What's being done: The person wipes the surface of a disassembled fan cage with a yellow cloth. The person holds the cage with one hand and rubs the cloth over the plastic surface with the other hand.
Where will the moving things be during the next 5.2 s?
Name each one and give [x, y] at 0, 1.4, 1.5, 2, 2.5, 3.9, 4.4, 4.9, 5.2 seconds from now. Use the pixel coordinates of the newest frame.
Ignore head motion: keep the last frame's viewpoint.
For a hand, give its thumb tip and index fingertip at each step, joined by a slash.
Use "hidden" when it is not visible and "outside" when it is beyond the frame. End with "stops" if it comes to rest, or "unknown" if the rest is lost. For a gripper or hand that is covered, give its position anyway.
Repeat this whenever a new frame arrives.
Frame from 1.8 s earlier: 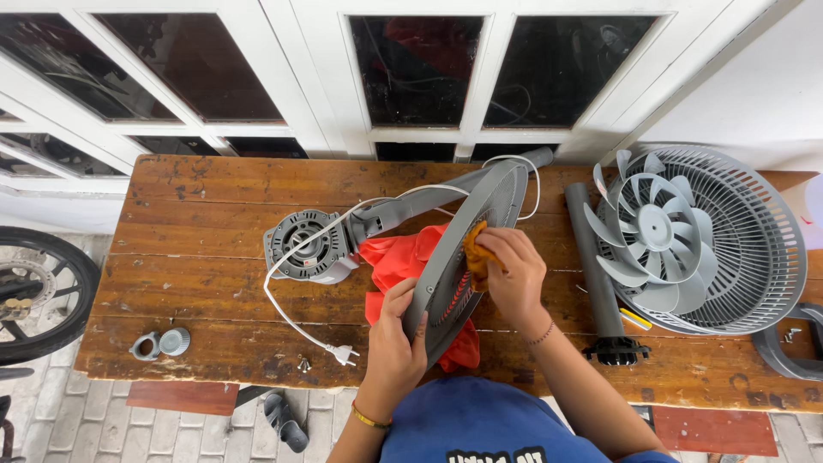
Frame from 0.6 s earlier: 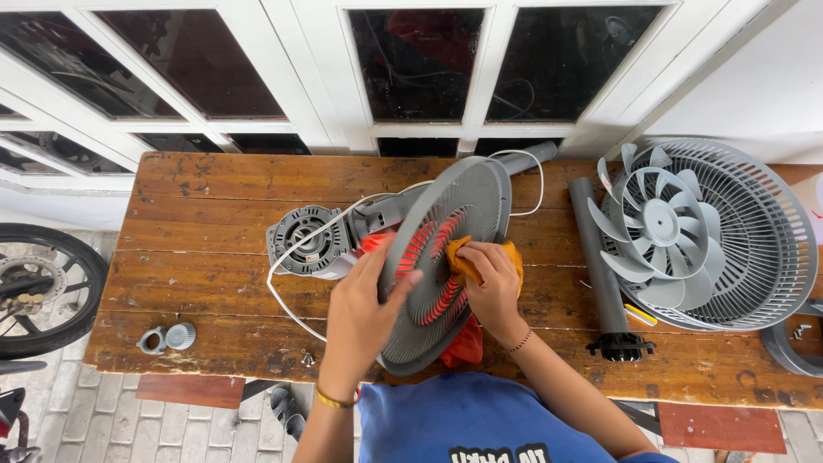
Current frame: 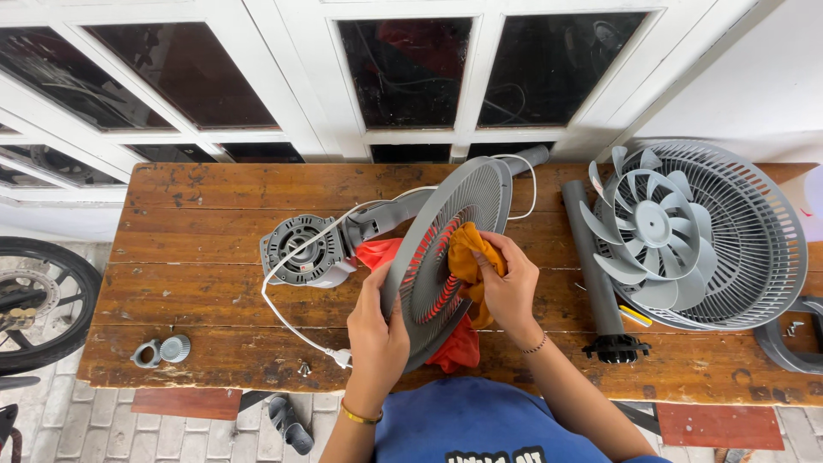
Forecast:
yellow cloth: [472, 265] [470, 273] [469, 273] [468, 263] [470, 262] [460, 268] [459, 268] [459, 276] [468, 277]
left hand: [397, 293]/[390, 261] [427, 300]/[409, 271] [428, 301]/[411, 272] [434, 301]/[416, 269] [434, 306]/[416, 272] [420, 306]/[404, 274] [423, 307]/[409, 274] [373, 279]/[368, 242] [391, 284]/[383, 244]
right hand: [476, 251]/[482, 235] [459, 258]/[471, 248] [459, 255]/[469, 252] [473, 268]/[466, 245] [478, 265]/[469, 250] [466, 273]/[458, 251] [468, 268]/[460, 253] [452, 283]/[444, 261] [472, 256]/[477, 239]

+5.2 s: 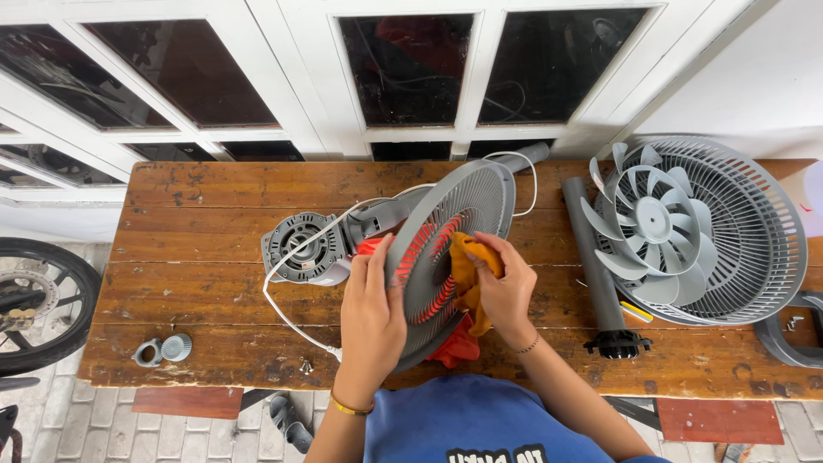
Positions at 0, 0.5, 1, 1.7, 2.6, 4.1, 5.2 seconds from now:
flat grey round fan grille: [447, 261] [467, 255] [478, 244] [472, 249] [481, 247] [465, 265] [476, 245]
yellow cloth: [471, 273] [475, 278] [476, 270] [494, 280] [488, 282] [474, 281] [479, 285]
left hand: [395, 279]/[387, 240] [423, 288]/[410, 267] [433, 297]/[421, 274] [425, 302]/[415, 281] [442, 310]/[428, 285] [428, 294]/[417, 272] [442, 305]/[432, 282]
right hand: [475, 252]/[479, 235] [479, 256]/[475, 243] [476, 265]/[474, 256] [497, 250]/[501, 246] [483, 256]/[491, 247] [473, 258]/[480, 258] [483, 268]/[477, 249]

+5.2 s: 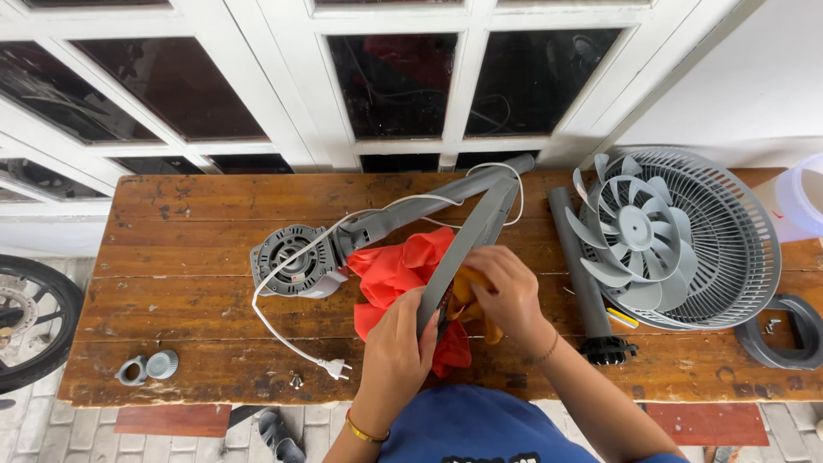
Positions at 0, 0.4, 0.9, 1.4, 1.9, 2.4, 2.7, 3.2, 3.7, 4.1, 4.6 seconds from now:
flat grey round fan grille: [465, 256] [448, 268] [436, 281] [434, 280] [437, 278] [434, 277] [433, 276] [431, 281] [437, 279] [452, 272] [453, 273]
yellow cloth: [469, 295] [469, 298] [500, 272] [491, 287] [498, 305] [468, 321] [477, 313] [488, 308] [494, 330] [468, 317] [468, 321]
left hand: [433, 315]/[423, 293] [417, 307]/[404, 285] [393, 291]/[382, 258] [393, 297]/[383, 259] [396, 297]/[385, 261] [394, 297]/[382, 260] [391, 292]/[381, 258] [390, 297]/[379, 263] [397, 294]/[386, 261] [414, 309]/[404, 268] [416, 310]/[406, 270]
right hand: [473, 277]/[467, 260] [459, 273]/[461, 261] [493, 276]/[491, 270] [510, 282]/[516, 257] [508, 280]/[513, 275] [466, 333]/[491, 331] [454, 371]/[467, 326] [519, 294]/[527, 291] [499, 261]/[493, 263] [465, 294]/[467, 267] [464, 297]/[464, 265]

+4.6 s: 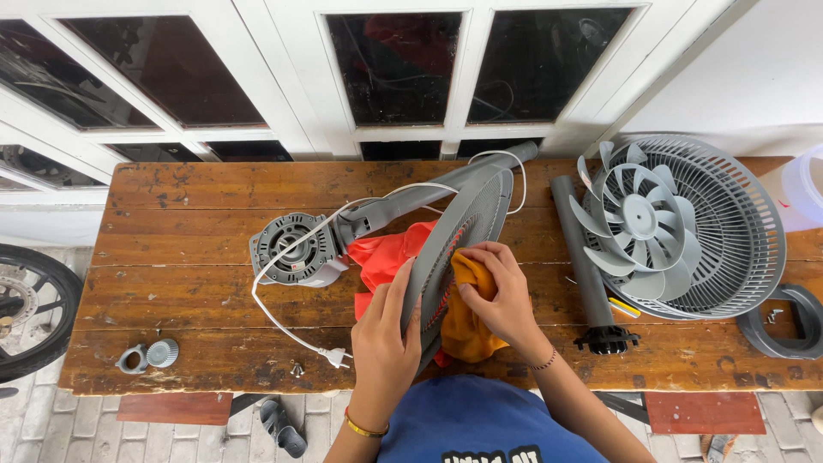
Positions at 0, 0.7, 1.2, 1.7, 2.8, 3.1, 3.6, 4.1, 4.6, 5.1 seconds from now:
flat grey round fan grille: [455, 262] [464, 258] [468, 253] [468, 253] [458, 260] [463, 259] [465, 258] [473, 255] [468, 252] [415, 280]
yellow cloth: [469, 311] [472, 312] [471, 305] [472, 306] [472, 305] [472, 307] [475, 307] [472, 309] [466, 307] [487, 297]
left hand: [417, 300]/[408, 259] [425, 305]/[420, 265] [431, 313]/[426, 267] [430, 301]/[422, 260] [408, 312]/[405, 269] [411, 320]/[412, 273] [415, 321]/[418, 276] [422, 330]/[430, 279] [414, 330]/[420, 280] [394, 272]/[364, 224]
right hand: [465, 287]/[466, 255] [469, 264]/[469, 252] [466, 264]/[472, 251] [467, 262]/[471, 246] [469, 271]/[472, 261] [473, 271]/[476, 258] [474, 264]/[476, 251] [494, 274]/[484, 260] [483, 269]/[477, 256] [426, 291]/[424, 280]

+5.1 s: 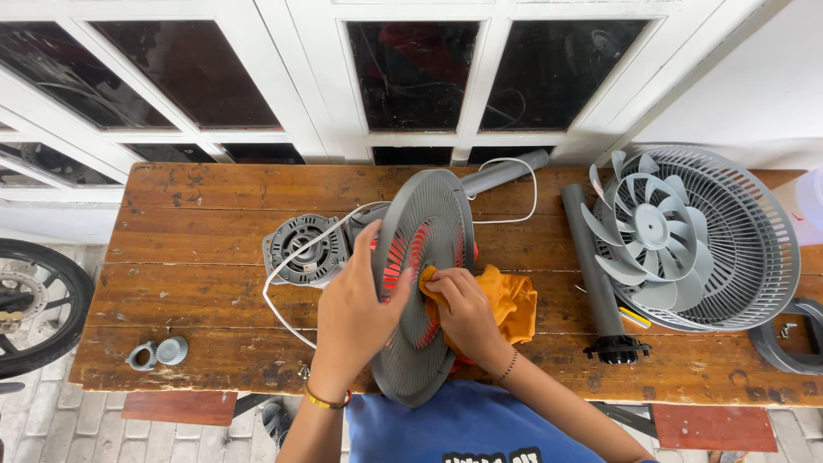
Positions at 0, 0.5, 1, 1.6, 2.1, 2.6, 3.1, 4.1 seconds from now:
flat grey round fan grille: [426, 284] [461, 258] [461, 255] [465, 250] [460, 254] [465, 251] [474, 247] [463, 259]
yellow cloth: [495, 304] [475, 305] [463, 302] [463, 297] [462, 303] [471, 298] [474, 292] [471, 300]
left hand: [404, 276]/[376, 229] [404, 297]/[402, 258] [404, 305]/[403, 262] [411, 302]/[410, 261] [410, 306]/[407, 265] [417, 300]/[408, 272] [427, 300]/[420, 271] [425, 304]/[411, 283]
right hand: [435, 296]/[432, 285] [463, 259]/[465, 249] [469, 271]/[457, 254] [476, 271]/[463, 254] [464, 273]/[460, 257] [469, 259]/[474, 248] [464, 274]/[461, 270] [475, 261]/[481, 254]

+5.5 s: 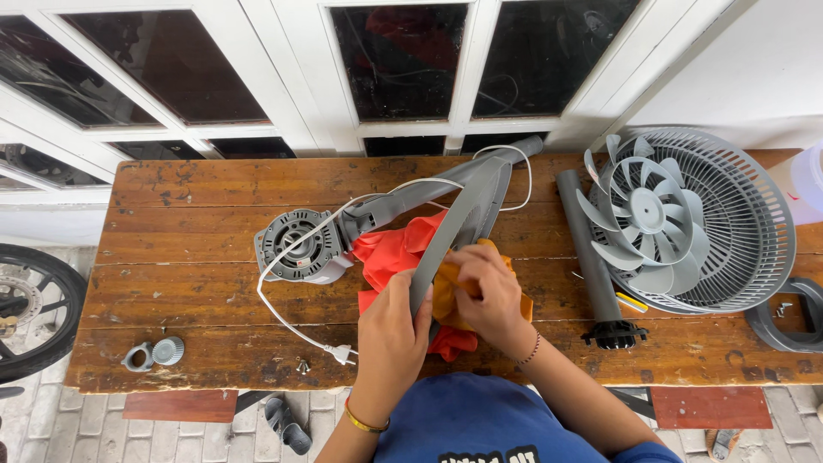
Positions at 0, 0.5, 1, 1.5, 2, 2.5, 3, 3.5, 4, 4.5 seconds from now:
flat grey round fan grille: [460, 242] [463, 246] [469, 247] [468, 246] [470, 246] [443, 256] [443, 250] stops
yellow cloth: [458, 287] [463, 296] [467, 299] [463, 299] [460, 300] [460, 288] [476, 286] [477, 282] [482, 285] [494, 289]
left hand: [429, 291]/[417, 277] [431, 298]/[418, 282] [435, 297]/[427, 268] [433, 296]/[427, 270] [433, 299]/[429, 272] [402, 290]/[389, 285] [402, 285]/[394, 279] [406, 291]/[398, 281] stops
right hand: [456, 277]/[463, 274] [462, 256]/[481, 254] [465, 258]/[472, 250] [473, 261]/[469, 256] [474, 271]/[468, 269] [474, 257]/[481, 247] [494, 250]/[501, 253] [487, 262]/[513, 217] [524, 238]/[517, 217] [515, 239]/[526, 234]

